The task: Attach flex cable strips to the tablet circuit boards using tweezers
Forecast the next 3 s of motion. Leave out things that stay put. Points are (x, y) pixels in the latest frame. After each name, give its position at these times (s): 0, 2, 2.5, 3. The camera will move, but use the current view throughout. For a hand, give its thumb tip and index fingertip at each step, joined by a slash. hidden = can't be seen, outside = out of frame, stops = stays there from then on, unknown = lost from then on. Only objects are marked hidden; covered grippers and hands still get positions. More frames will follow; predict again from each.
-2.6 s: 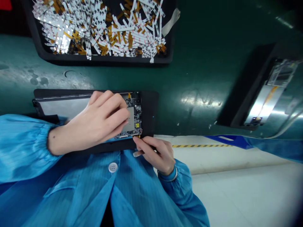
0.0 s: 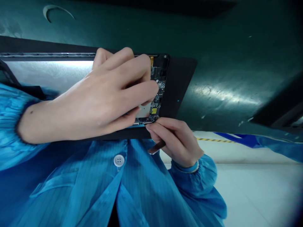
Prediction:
open tablet assembly on black mat: (88, 91) (90, 93) (92, 90) (95, 85)
metal tweezers: (157, 147) (172, 125) (175, 132) (172, 136)
right hand: (153, 134)/(146, 126) (156, 130)/(165, 127) (155, 126)/(159, 126) (159, 127)/(155, 126)

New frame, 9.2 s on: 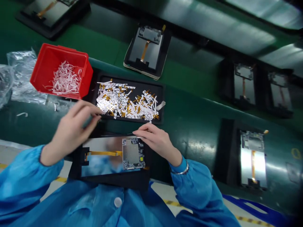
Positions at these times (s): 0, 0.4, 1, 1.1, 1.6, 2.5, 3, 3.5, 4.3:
open tablet assembly on black mat: (113, 156) (113, 155) (113, 155) (113, 155) (115, 155) (113, 152) (112, 151) stops
metal tweezers: hidden hidden (160, 133) (156, 132) (156, 126) (156, 126) (157, 127) (162, 181) (159, 177)
white and orange flex cable strip: (101, 115) (130, 135) (135, 135) (135, 136) (138, 135) stops
left hand: (97, 115)/(99, 113) (120, 138)/(128, 136) (128, 141)/(136, 137) (129, 141)/(136, 137) (137, 138)/(138, 135) (127, 148)/(137, 142) (126, 149)/(140, 144) (142, 171)/(137, 161) (140, 161)/(137, 161)
right hand: (141, 133)/(133, 134) (138, 136)/(131, 136) (157, 125)/(153, 134) (155, 123)/(154, 130) (144, 130)/(152, 125) (143, 130)/(152, 127) (143, 132)/(152, 129) (149, 174)/(151, 172) (148, 171)/(152, 171)

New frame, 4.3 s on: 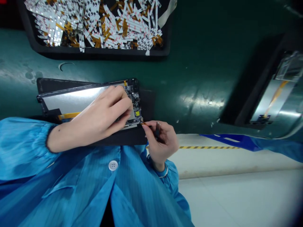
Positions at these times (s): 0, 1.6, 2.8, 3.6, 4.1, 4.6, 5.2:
metal tweezers: (158, 129) hidden (133, 139) (146, 133) (144, 135) (147, 133) (141, 133)

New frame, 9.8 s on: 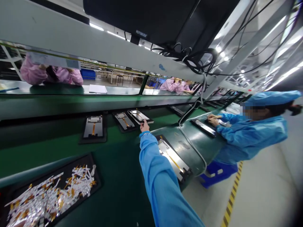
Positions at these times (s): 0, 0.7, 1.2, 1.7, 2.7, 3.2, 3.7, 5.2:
open tablet assembly on black mat: hidden (96, 152) outside outside outside outside outside outside
metal tweezers: hidden hidden (76, 184) (72, 188) (96, 212) hidden hidden (99, 199)
white and orange flex cable strip: hidden hidden hidden (58, 198) (79, 223) outside outside (85, 225)

